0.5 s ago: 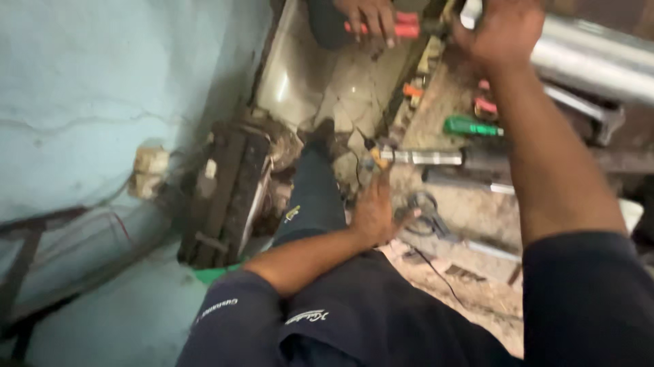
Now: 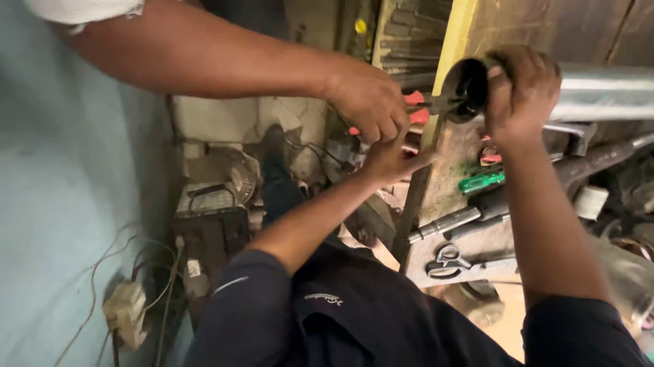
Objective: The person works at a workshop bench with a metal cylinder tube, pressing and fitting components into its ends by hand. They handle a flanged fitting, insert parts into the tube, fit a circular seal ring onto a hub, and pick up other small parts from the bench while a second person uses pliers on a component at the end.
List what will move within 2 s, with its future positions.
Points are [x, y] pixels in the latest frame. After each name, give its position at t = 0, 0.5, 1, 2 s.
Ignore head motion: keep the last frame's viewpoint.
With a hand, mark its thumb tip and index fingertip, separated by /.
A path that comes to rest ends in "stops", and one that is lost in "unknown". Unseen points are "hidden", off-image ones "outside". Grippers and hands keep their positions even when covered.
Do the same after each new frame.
shiny metal cylinder tube: [574, 92] [579, 96] [584, 92] [590, 90]
left hand: [431, 159]/[410, 128] [497, 144]/[480, 97] [496, 137]/[469, 73] [397, 76]/[382, 23]
right hand: [498, 73]/[497, 62] [511, 86]/[506, 67] [519, 73]/[505, 61] [511, 60]/[496, 55]

